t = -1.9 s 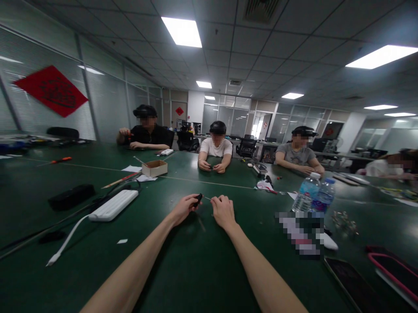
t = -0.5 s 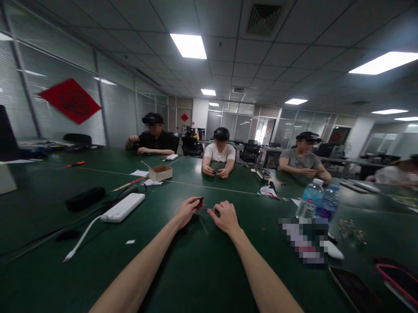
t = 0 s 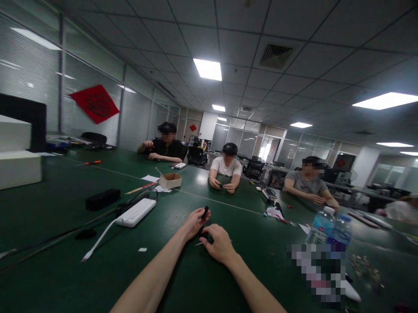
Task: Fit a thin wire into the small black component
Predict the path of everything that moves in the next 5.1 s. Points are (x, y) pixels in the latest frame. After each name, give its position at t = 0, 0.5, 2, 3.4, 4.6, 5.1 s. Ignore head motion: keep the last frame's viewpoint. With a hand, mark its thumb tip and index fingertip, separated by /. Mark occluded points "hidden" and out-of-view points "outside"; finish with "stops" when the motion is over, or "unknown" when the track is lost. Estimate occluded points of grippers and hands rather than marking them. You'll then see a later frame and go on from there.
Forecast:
small black component: (205, 212) (214, 219) (214, 219) (218, 218) (220, 223) (219, 225)
thin metal wire: (199, 243) hidden (221, 221) (221, 230) stops
short black strap piece: (204, 234) (224, 221) hidden hidden hidden hidden
left hand: (205, 210)/(207, 209) (215, 222)/(217, 217) (215, 216)/(217, 215) (220, 218)/(222, 220) (225, 223)/(226, 227) (225, 224)/(225, 229)
right hand: (205, 238)/(205, 233) (223, 221)/(221, 216) (229, 225)/(226, 224) (226, 230)/(232, 234) (227, 229)/(230, 232) (226, 231)/(230, 235)

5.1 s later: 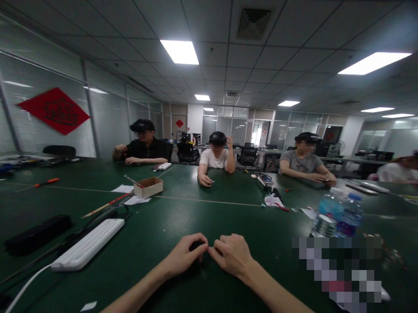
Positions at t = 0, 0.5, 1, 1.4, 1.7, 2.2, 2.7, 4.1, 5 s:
small black component: (199, 246) (198, 243) (201, 241) (201, 241) (201, 242) (200, 240) (197, 234) (202, 239) (204, 239)
thin metal wire: (208, 245) (207, 244) (206, 243) (206, 242) (206, 244) (196, 261) (184, 292) (203, 249) (203, 249)
short black strap piece: hidden hidden hidden hidden hidden (186, 279) (183, 283) (210, 249) (211, 251)
left hand: (208, 243)/(209, 247) (207, 239)/(209, 243) (202, 232)/(209, 240) (201, 231)/(208, 241) (202, 234)/(208, 243) (200, 231)/(206, 238) (198, 232)/(204, 229) (203, 241)/(207, 232) (203, 242)/(208, 233)
right hand: (212, 250)/(220, 252) (212, 246)/(219, 252) (212, 245)/(218, 252) (212, 243)/(218, 251) (212, 245)/(217, 252) (203, 261)/(212, 261) (192, 295)/(190, 278) (208, 248)/(209, 252) (207, 251)/(207, 249)

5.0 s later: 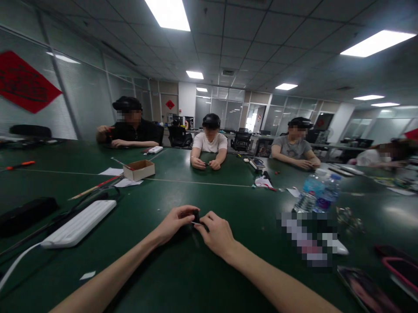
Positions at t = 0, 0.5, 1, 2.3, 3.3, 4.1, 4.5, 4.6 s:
thin metal wire: (195, 223) (197, 223) (195, 228) (192, 231) (204, 209) (203, 214) stops
left hand: (195, 217)/(200, 210) (198, 217)/(202, 210) (199, 217)/(203, 211) (199, 225)/(205, 214) (197, 216)/(201, 207) stops
right hand: (199, 225)/(199, 223) (203, 225)/(205, 217) (202, 228)/(202, 218) (197, 231)/(201, 217) (212, 214)/(209, 210) (211, 218)/(207, 213) stops

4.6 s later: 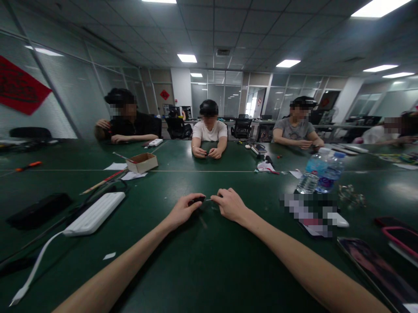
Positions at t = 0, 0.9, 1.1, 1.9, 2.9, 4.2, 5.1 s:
thin metal wire: (208, 200) (204, 223) (206, 209) (207, 208) (206, 214) stops
short black strap piece: hidden (210, 215) (215, 203) (213, 205) (211, 205) stops
right hand: (219, 202)/(212, 198) (210, 219)/(206, 212) (213, 207)/(209, 201) (210, 210)/(212, 205) (210, 208)/(212, 203) (210, 208)/(212, 206) (210, 210)/(207, 202)

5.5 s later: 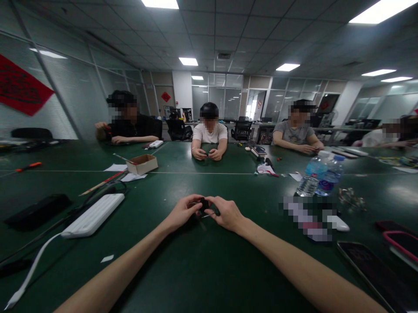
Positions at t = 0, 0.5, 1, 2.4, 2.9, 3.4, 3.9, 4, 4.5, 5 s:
small black component: (202, 203) (203, 205) (202, 204) (200, 203) (199, 202) (196, 196) (195, 196) (196, 195) (200, 202) (202, 206)
thin metal wire: (206, 217) (205, 216) (204, 214) (207, 203) (206, 203) (205, 205) (199, 219) (199, 221) (205, 206) (205, 212)
short black strap piece: (210, 208) (212, 209) hidden hidden hidden (194, 216) (194, 216) (200, 215) (210, 203) (213, 208)
left hand: (203, 204)/(207, 199) (203, 206)/(208, 200) (204, 208)/(209, 201) (203, 207)/(207, 197) (203, 205)/(206, 198) (198, 199)/(201, 192) (198, 197)/(200, 192) (198, 197)/(200, 192) (202, 208)/(205, 199) (206, 212)/(209, 204)
right hand: (209, 213)/(207, 200) (208, 216)/(206, 203) (207, 214)/(213, 207) (213, 203)/(212, 202) (212, 204)/(212, 202) (211, 206)/(213, 205) (205, 224)/(198, 213) (205, 222)/(201, 212) (212, 208)/(209, 202) (211, 211)/(211, 207)

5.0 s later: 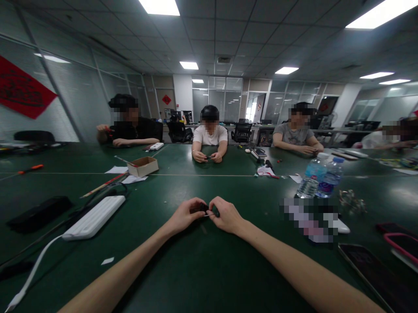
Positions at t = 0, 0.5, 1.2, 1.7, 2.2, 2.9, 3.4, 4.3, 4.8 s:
thin metal wire: (206, 214) (205, 216) (206, 209) (207, 203) (208, 204) (206, 205) (205, 205) (197, 225) (200, 228)
short black strap piece: (213, 210) (213, 209) hidden hidden hidden hidden hidden (195, 219) (202, 220)
left hand: (206, 214)/(209, 206) (205, 213)/(209, 205) (207, 213)/(213, 206) (203, 207)/(206, 195) (203, 207)/(208, 198) (203, 206)/(208, 200) (202, 206)/(207, 201) (199, 200)/(203, 196) (201, 201)/(205, 198)
right hand: (212, 213)/(211, 209) (211, 213)/(208, 205) (208, 217)/(210, 207) (212, 206)/(213, 204) (212, 205)/(214, 207) (212, 206)/(212, 207) (211, 208)/(211, 207) (203, 229)/(196, 218) (207, 226)/(202, 219)

